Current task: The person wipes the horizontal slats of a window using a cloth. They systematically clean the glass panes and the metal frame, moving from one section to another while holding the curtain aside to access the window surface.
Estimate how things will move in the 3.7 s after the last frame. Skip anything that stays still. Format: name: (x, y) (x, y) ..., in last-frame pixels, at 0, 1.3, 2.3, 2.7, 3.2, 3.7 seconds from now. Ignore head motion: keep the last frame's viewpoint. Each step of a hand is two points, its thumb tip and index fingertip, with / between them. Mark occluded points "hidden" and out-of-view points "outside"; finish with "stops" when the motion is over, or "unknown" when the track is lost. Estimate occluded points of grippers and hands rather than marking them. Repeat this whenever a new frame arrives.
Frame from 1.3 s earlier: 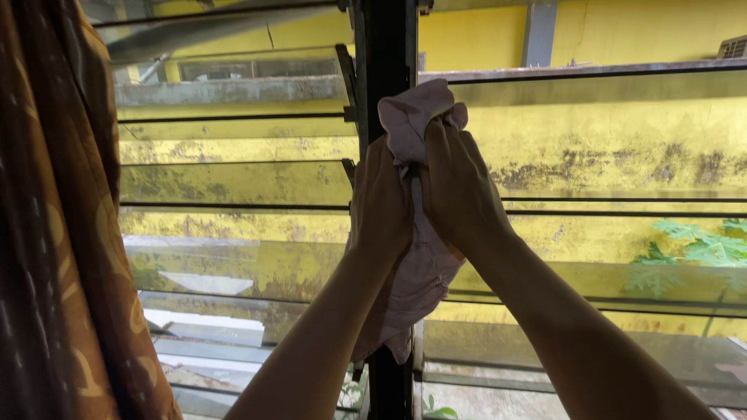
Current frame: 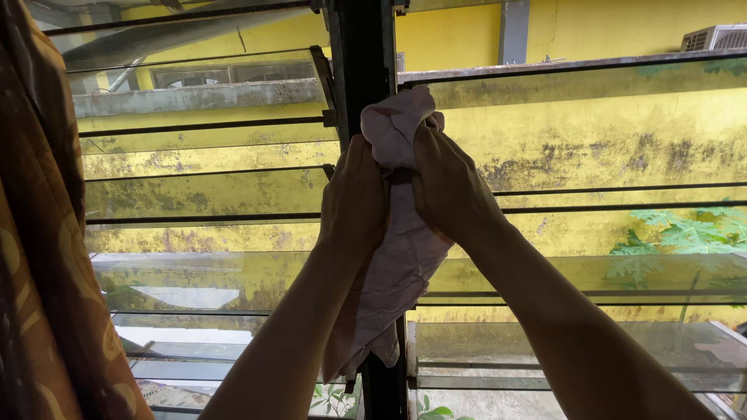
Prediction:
pale pink cloth: (397, 228) (586, 241) outside outside outside outside
left hand: (382, 177)/(378, 152) (604, 396)/(578, 351) outside outside outside outside
right hand: (417, 169)/(415, 131) (494, 176)/(484, 146) outside outside outside outside

